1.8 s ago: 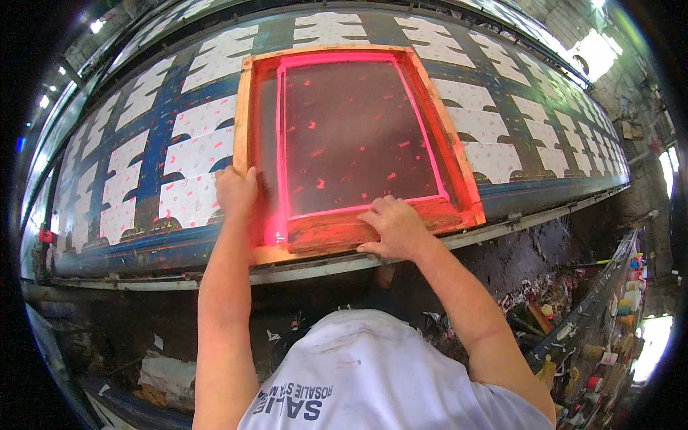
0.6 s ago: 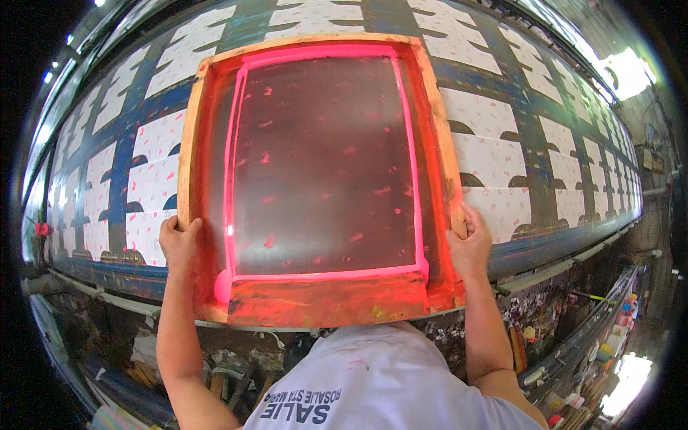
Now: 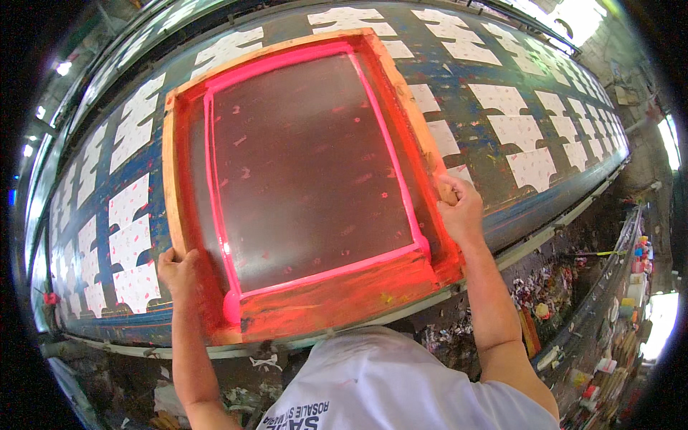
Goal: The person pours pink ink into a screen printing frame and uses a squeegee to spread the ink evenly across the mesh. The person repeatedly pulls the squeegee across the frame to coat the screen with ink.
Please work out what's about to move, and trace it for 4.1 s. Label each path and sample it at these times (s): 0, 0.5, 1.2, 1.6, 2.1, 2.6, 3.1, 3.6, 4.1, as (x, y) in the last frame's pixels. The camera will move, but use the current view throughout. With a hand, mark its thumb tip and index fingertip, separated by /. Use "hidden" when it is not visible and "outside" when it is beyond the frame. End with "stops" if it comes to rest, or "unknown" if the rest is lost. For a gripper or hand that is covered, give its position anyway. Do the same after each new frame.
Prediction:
wooden screen printing frame: (306, 177) (392, 160) (412, 160) (399, 167) (401, 173) (396, 165) (386, 159) (386, 162) (399, 171)
ink-stained wooden squeegee: (339, 298) (427, 273) (445, 266) (448, 255) (448, 264) (414, 160) (374, 68) (370, 67) (420, 166)
left hand: (194, 254)/(184, 258) (272, 238)/(258, 251) (290, 234)/(275, 245) (300, 229)/(282, 236) (304, 224)/(288, 228) (301, 224)/(281, 225) (296, 232)/(280, 230) (297, 230)/(289, 239) (296, 217)/(285, 230)
right hand: (441, 201)/(442, 177) (497, 194)/(497, 173) (498, 208)/(502, 182) (471, 260)/(455, 252) (462, 264)/(445, 252) (423, 163)/(407, 154) (384, 67)/(366, 61) (385, 71)/(371, 66) (428, 166)/(413, 161)

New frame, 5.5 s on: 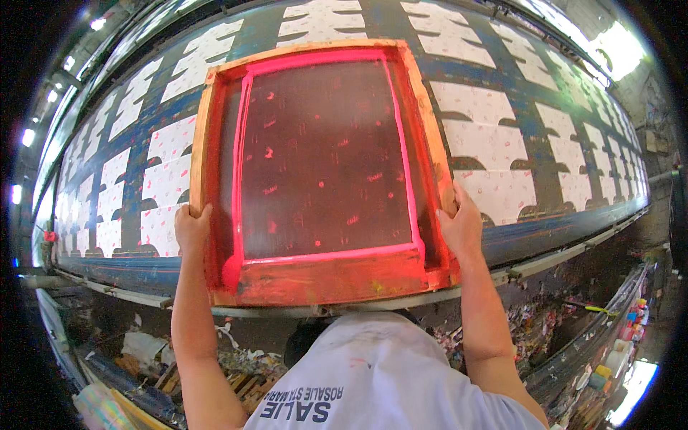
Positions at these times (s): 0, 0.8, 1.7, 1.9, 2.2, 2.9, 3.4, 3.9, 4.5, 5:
wooden screen printing frame: (323, 167) (366, 154) (485, 155) (487, 155) (469, 161) (483, 162) (484, 162) (474, 156) (462, 151) (471, 155)
ink-stained wooden squeegee: (333, 279) (373, 272) (502, 255) (504, 254) (481, 262) (515, 242) (509, 229) (477, 108) (460, 62) (492, 151)
left hand: (208, 206)/(194, 212) (221, 204)/(206, 211) (375, 196)/(360, 193) (378, 196)/(363, 192) (378, 196)/(362, 193) (393, 184)/(375, 181) (393, 185)/(373, 180) (389, 183)/(372, 191) (385, 192)/(367, 196) (387, 180)/(365, 188)
right hand: (439, 212)/(455, 182) (484, 195)/(488, 182) (552, 203)/(554, 193) (554, 202)/(556, 193) (544, 232)/(548, 216) (522, 250)/(514, 235) (514, 232)/(504, 219) (479, 111)/(467, 102) (467, 66)/(455, 59) (500, 154)/(487, 148)

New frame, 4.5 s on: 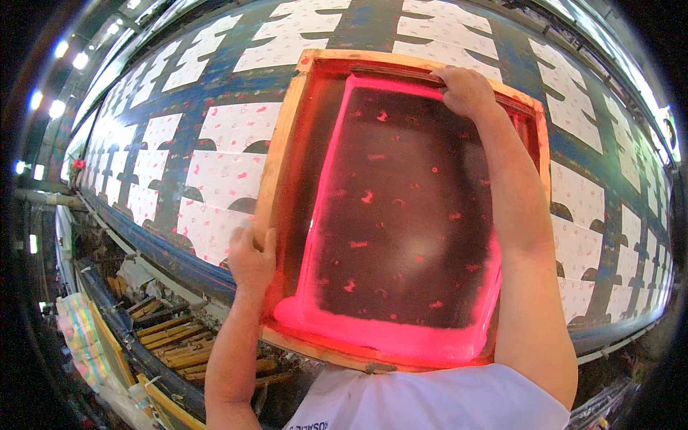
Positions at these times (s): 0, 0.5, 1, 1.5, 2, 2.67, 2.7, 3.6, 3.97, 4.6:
wooden screen printing frame: (403, 204) (408, 214) (415, 220) (419, 239) (503, 238) (567, 264) (568, 264) (556, 257) (562, 267) (565, 266)
ink-stained wooden squeegee: (441, 82) (424, 222) (395, 342) (395, 327) (460, 337) (536, 353) (537, 353) (555, 352) (553, 350) (568, 291)
left hand: (271, 232)/(256, 231) (275, 221)/(258, 222) (282, 222)/(262, 211) (271, 215)/(256, 202) (327, 224)/(311, 210) (464, 278)/(453, 266) (465, 280)/(454, 267) (476, 272)/(464, 261) (482, 271)/(474, 254) (488, 272)/(477, 264)
right hand: (449, 89)/(435, 77) (435, 228)/(420, 215) (384, 354)/(385, 335) (507, 315)/(527, 301) (557, 317)/(565, 305) (591, 324)/(597, 316) (591, 324)/(597, 316) (557, 362)/(560, 352) (558, 357)/(556, 345) (572, 298)/(570, 285)

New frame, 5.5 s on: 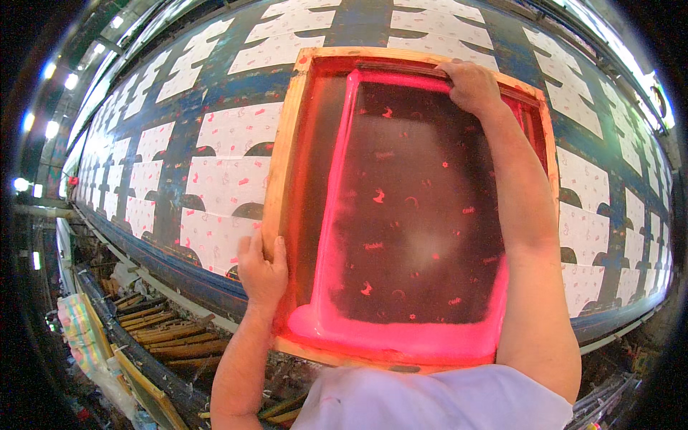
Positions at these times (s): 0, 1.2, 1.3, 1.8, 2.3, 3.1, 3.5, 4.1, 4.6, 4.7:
wooden screen printing frame: (414, 202) (429, 225) (429, 219) (441, 238) (439, 225) (537, 236) (575, 245) (579, 251) (567, 245) (570, 248)
ink-stained wooden squeegee: (443, 77) (417, 345) (416, 351) (410, 335) (408, 346) (505, 347) (551, 345) (556, 341) (570, 339) (570, 338)
left hand: (279, 240)/(264, 228) (286, 213)/(270, 210) (284, 213)/(269, 210) (272, 211)/(255, 215) (275, 226)/(257, 221) (363, 239)/(349, 233) (466, 263)/(452, 253) (476, 264)/(462, 253) (491, 261)/(476, 254) (494, 260)/(479, 255)
right hand: (455, 79)/(440, 66) (405, 351)/(410, 337) (390, 360)/(406, 343) (518, 320)/(536, 305) (527, 292)/(544, 267) (593, 287)/(601, 269) (607, 291)/(615, 274) (608, 292)/(620, 275) (575, 347)/(575, 337) (573, 343)/(573, 332)

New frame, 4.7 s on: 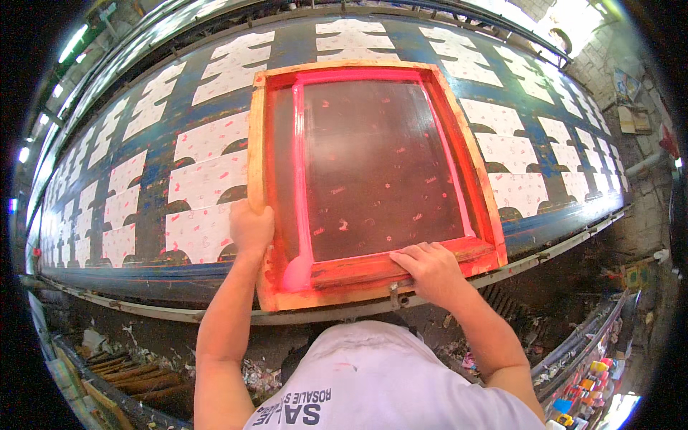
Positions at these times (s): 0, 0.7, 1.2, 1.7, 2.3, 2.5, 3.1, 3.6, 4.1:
wooden screen printing frame: (372, 175) (366, 174) (364, 169) (360, 164) (365, 174) (369, 179) (375, 173) (388, 171) (381, 169)
ink-stained wooden squeegee: (402, 263) (394, 224) (370, 100) (362, 72) (384, 145) (395, 197) (407, 268) (397, 271) (402, 276)
left hand: (265, 207)/(253, 208) (269, 206)/(256, 206) (262, 202)/(250, 212) (261, 210)/(249, 214) (261, 199)/(248, 209) (263, 195)/(250, 205) (259, 192)/(244, 201) (249, 195)/(234, 211) (253, 212)/(238, 215)
right hand: (416, 270)/(401, 255) (408, 232)/(389, 217) (379, 104)/(365, 98) (375, 74)/(360, 70) (394, 149)/(380, 142) (405, 200)/(391, 192) (387, 287)/(399, 267) (476, 214)/(483, 190) (477, 203)/(482, 178)

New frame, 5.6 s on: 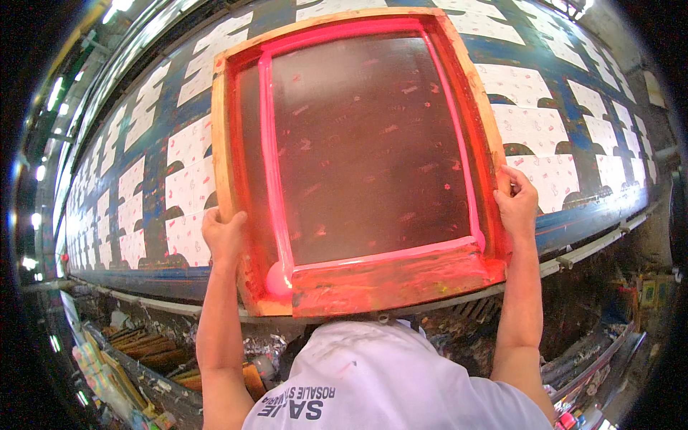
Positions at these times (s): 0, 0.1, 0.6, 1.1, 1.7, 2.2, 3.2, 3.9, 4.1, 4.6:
wooden screen printing frame: (360, 156) (360, 156) (366, 160) (364, 165) (355, 165) (353, 154) (356, 158) (370, 161) (372, 155) (375, 156)
ink-stained wooden squeegee: (391, 282) (390, 281) (388, 283) (391, 273) (375, 206) (354, 71) (366, 108) (388, 265) (387, 276) (385, 273)
left hand: (240, 214)/(230, 210) (241, 215)/(231, 211) (244, 204)/(230, 203) (245, 176)/(239, 175) (245, 172)/(238, 177) (241, 178)/(235, 186) (241, 174)/(231, 179) (247, 167)/(232, 171) (246, 166)/(231, 172) (238, 173)/(222, 188)
right hand: (498, 192)/(501, 168) (498, 192)/(502, 166) (412, 300)/(395, 285) (400, 285)/(382, 265) (387, 213)/(364, 195) (356, 73)/(340, 67) (373, 112)/(366, 106) (386, 279)/(380, 260) (370, 304)/(374, 272) (481, 215)/(492, 186)

